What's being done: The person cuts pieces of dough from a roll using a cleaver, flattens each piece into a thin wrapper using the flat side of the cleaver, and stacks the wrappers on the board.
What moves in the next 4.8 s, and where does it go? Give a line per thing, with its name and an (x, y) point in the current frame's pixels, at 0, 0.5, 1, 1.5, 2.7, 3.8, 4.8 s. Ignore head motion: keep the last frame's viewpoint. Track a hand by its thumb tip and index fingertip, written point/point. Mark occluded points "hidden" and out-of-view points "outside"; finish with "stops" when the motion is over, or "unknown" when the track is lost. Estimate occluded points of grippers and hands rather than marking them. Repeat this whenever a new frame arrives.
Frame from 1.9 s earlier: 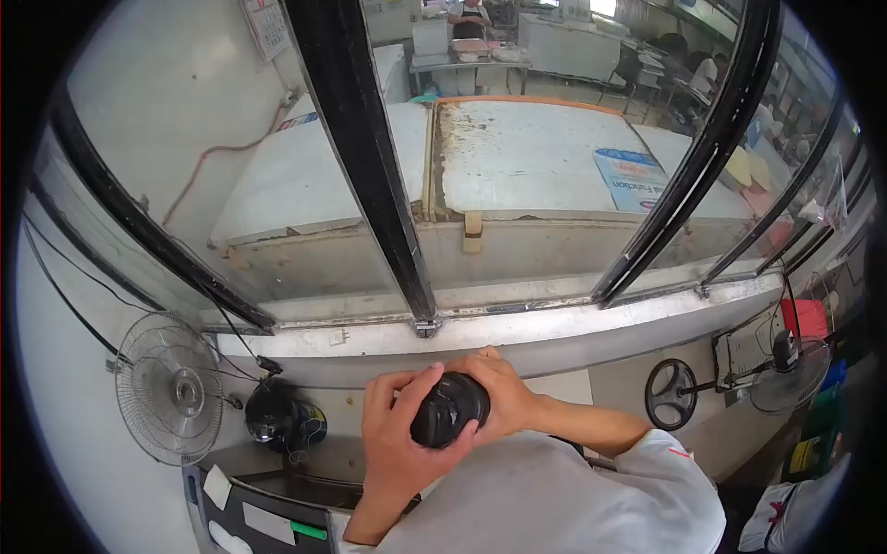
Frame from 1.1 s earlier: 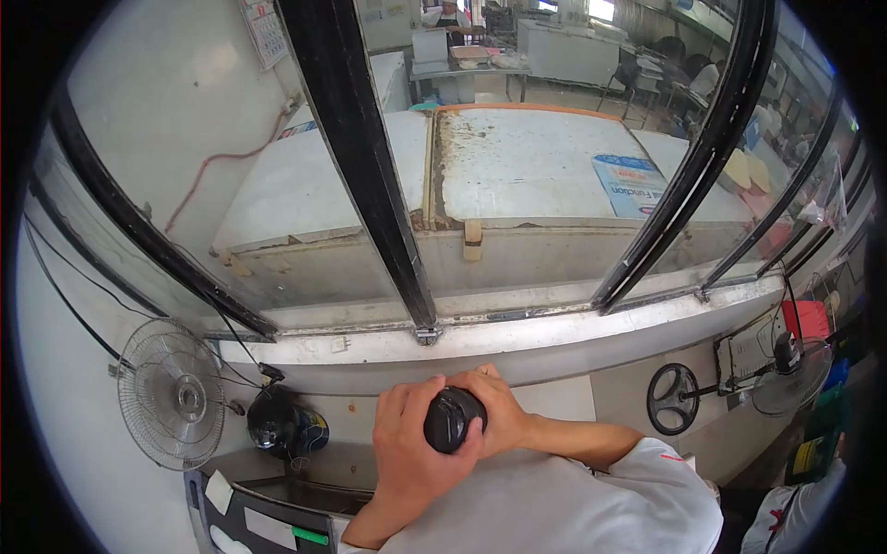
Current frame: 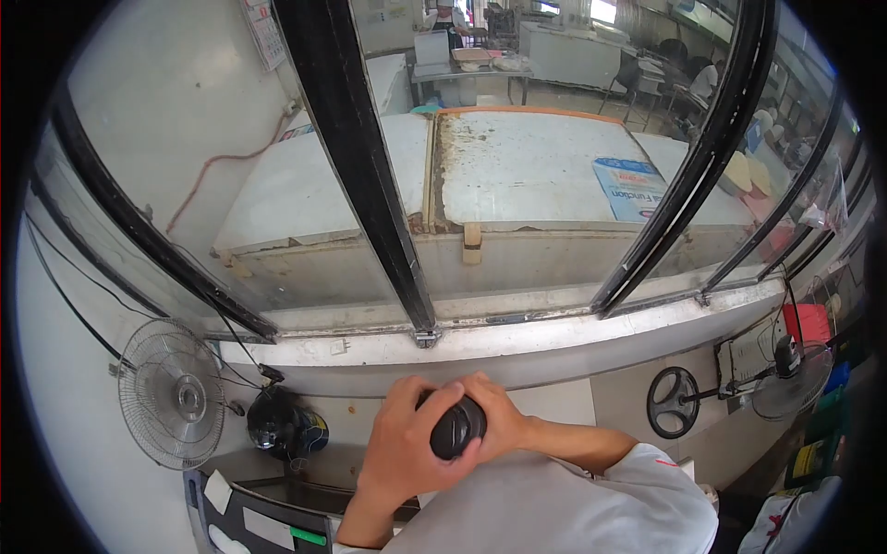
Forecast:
black water bottle: (473, 417) (469, 425) (459, 421) (452, 409) (471, 407) (559, 394) (776, 272)
black bottle lid with white latch: (450, 428) (445, 437) (427, 430) (428, 423) (458, 391) (571, 373) (782, 267)
green-handled cleaver: (274, 530) (274, 530) (274, 530) (274, 530) (274, 530) (688, 280) (644, 227)
left hand: (473, 444)/(463, 393) (463, 447)/(453, 398) (450, 445)/(431, 379) (463, 422)/(421, 388) (396, 392)/(366, 345) (558, 413)/(542, 347) (709, 343)/(709, 319)
right hand: (452, 448)/(446, 396) (447, 455)/(442, 404) (445, 452)/(438, 394) (439, 438)/(437, 388) (455, 446)/(459, 373) (522, 429)/(521, 369) (738, 288)/(755, 289)

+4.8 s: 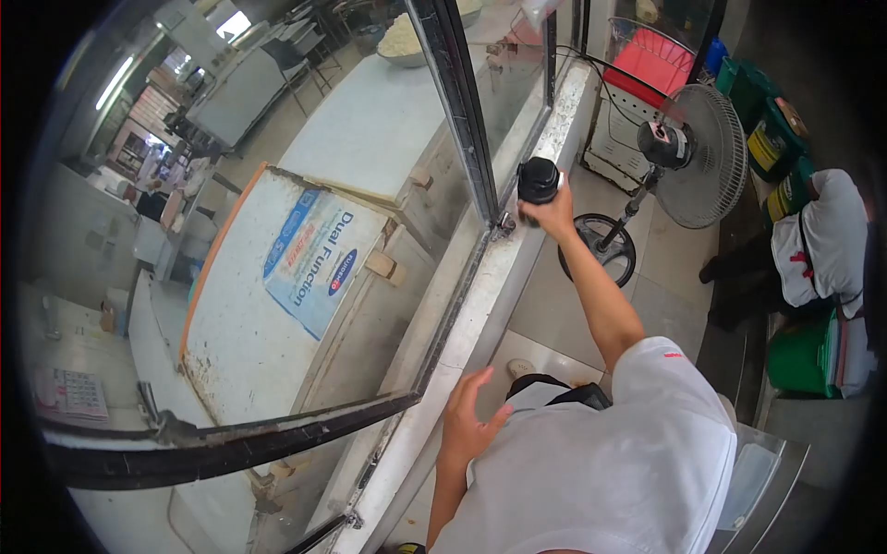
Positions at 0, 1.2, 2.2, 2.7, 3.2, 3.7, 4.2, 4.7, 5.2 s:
black water bottle: (536, 191) (490, 221) hidden hidden hidden hidden hidden hidden hidden
black bottle lid with white latch: (539, 175) (498, 181) hidden hidden hidden hidden hidden hidden hidden
green-handled cleaver: (284, 524) (284, 524) (284, 524) outside outside outside outside outside outside
left hand: (513, 405)/(490, 370) (443, 455)/(422, 437) outside outside outside outside outside outside outside
right hand: (519, 202)/(544, 169) (484, 361)/(487, 363) outside outside outside outside outside outside outside

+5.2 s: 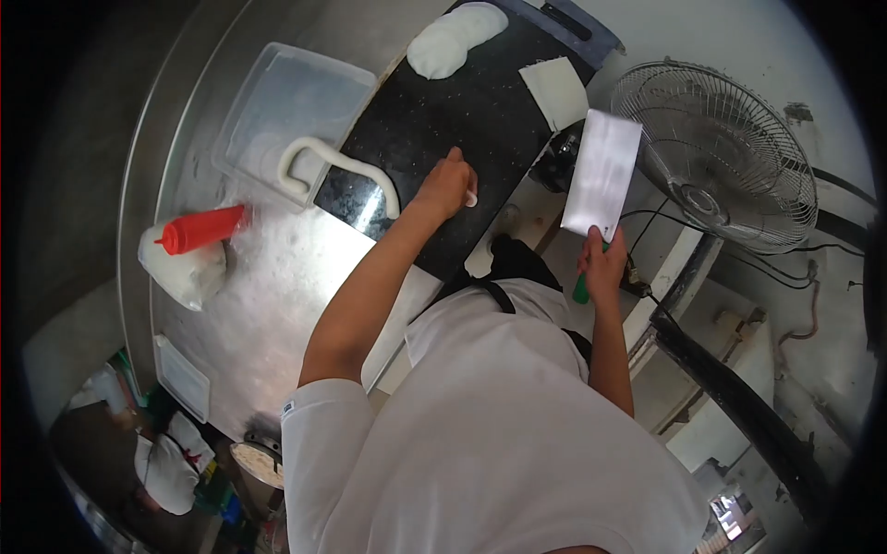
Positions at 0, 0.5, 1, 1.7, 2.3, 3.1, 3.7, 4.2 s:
green-handled cleaver: (601, 179) (620, 146) (585, 106) (583, 101) (519, 222) (518, 155) (527, 153) (531, 163)
left hand: (466, 198)/(470, 188) (468, 199)/(466, 167) (528, 196)/(521, 136) (537, 186)/(524, 146) (490, 136)/(462, 104) (517, 169)/(529, 109) (519, 172)/(550, 123) (532, 172)/(546, 115)
right hand: (593, 226)/(592, 230) (611, 197)/(602, 200) (581, 145)/(585, 163) (591, 144)/(588, 168) (521, 262)/(532, 262) (489, 217)/(515, 196) (494, 214)/(521, 192) (516, 213)/(539, 184)

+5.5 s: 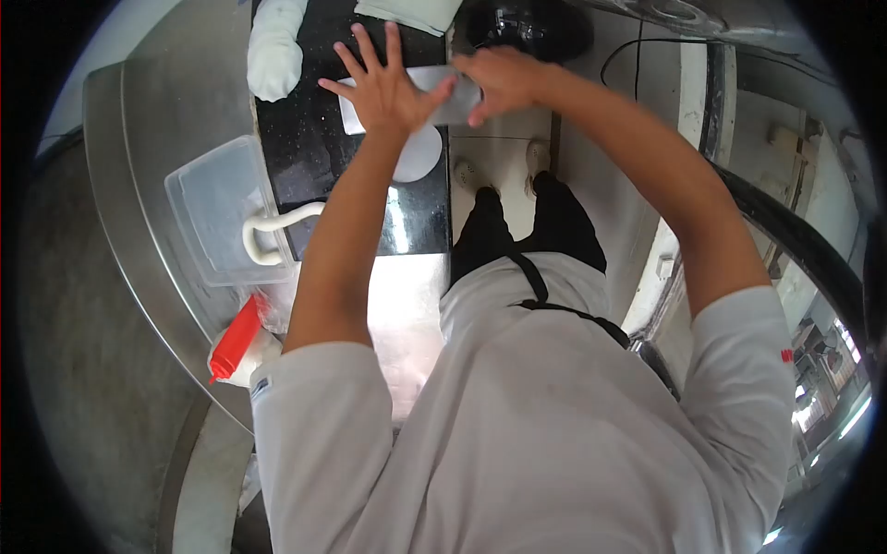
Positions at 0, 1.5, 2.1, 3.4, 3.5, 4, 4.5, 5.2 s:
green-handled cleaver: (420, 98) (401, 94) (383, 37) (475, 137) (454, 123) (415, 84) (341, 192) (352, 190)
small white dough piece: (414, 152) (414, 152) (414, 152) (345, 143) (324, 96) (273, 87) stops
small white dough piece: hidden hidden hidden hidden hidden hidden (343, 227) (321, 264)
left hand: (451, 80)/(391, 22) (431, 85)/(407, 14) (416, 73)/(428, 24) (341, 154)/(329, 134) (318, 114)/(302, 101) (266, 120)/(246, 128) (359, 233)/(339, 234) (328, 258)/(319, 264)
right hand: (476, 131)/(465, 81) (444, 128)/(456, 80) (427, 62)/(428, 26) (513, 184)/(526, 160) (501, 168)/(508, 141) (478, 98)/(477, 75) (383, 151)/(371, 139) (401, 196)/(395, 167)

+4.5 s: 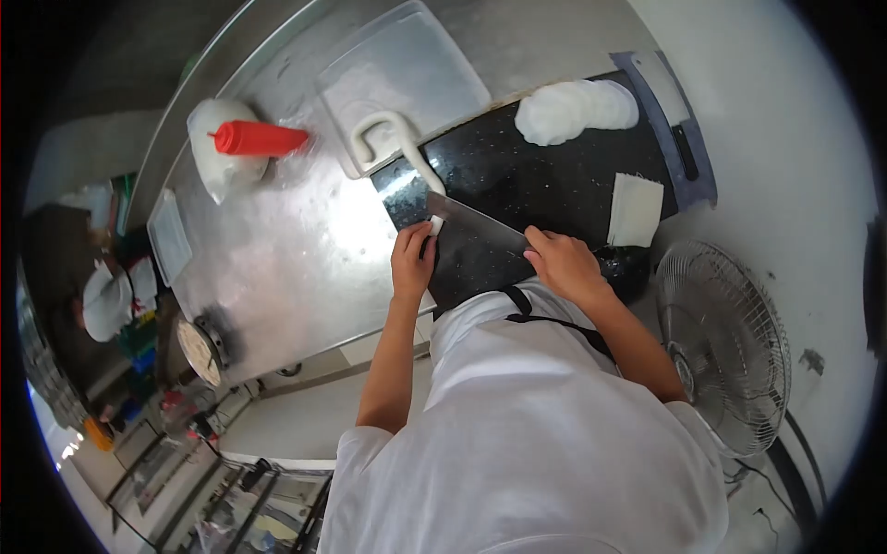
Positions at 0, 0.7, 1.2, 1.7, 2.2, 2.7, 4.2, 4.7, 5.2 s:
green-handled cleaver: (482, 227) (479, 227) (579, 315) (650, 238) (648, 222) (573, 317) (529, 260) (523, 268) (533, 268)
small white dough piece: (437, 224) (399, 217) (493, 264) (496, 265) stops
left hand: (433, 238)/(430, 224) (402, 221)/(394, 216) (489, 263)/(514, 236) (545, 287)/(564, 236) (554, 288)/(549, 234) (593, 215)/(580, 172) (538, 282)/(589, 244) (531, 296)/(582, 260) (544, 293)/(590, 251)
right hand: (530, 255)/(536, 243) (494, 274)/(513, 260) (544, 349)/(556, 351) (631, 264)/(628, 263) (633, 239)/(629, 251) (556, 337)/(547, 346) (499, 299)/(537, 293) (495, 311)/(533, 302) (512, 311)/(547, 297)

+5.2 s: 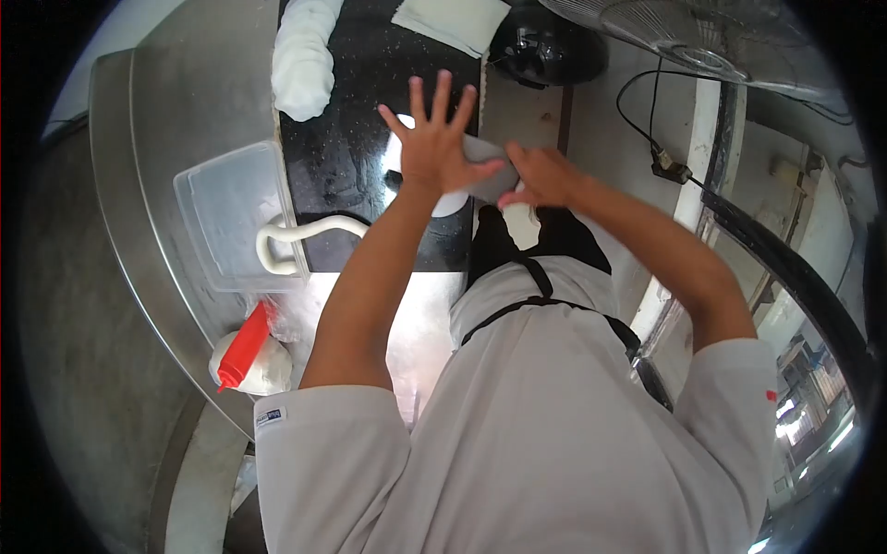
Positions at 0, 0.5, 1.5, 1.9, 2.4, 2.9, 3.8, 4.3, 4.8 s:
green-handled cleaver: (464, 161) (456, 152) (460, 127) (437, 140) (438, 95) (450, 167) (488, 197) (438, 137) (347, 211)
long white dough roll: (295, 233) (295, 233) (295, 233) (295, 233) (295, 233) (295, 233) (295, 233) (295, 233) (275, 233)
small white dough piece: (448, 198) (448, 198) (448, 198) (448, 198) (448, 198) (448, 198) (320, 120) (307, 100) (307, 100)
left hand: (499, 163)/(472, 88) (491, 140)/(444, 71) (491, 115)/(449, 51) (473, 135)/(453, 64) (469, 83)/(443, 13) (437, 178)/(469, 164) (328, 132)/(315, 116) (309, 192)/(290, 190) (369, 239)/(351, 242)
right hand: (503, 208)/(514, 158) (502, 185)/(502, 132) (507, 159)/(503, 109) (476, 181)/(484, 134) (469, 130)/(484, 86) (482, 209)/(492, 177) (530, 246)/(542, 218) (500, 140)/(490, 112) (383, 171)/(373, 162)

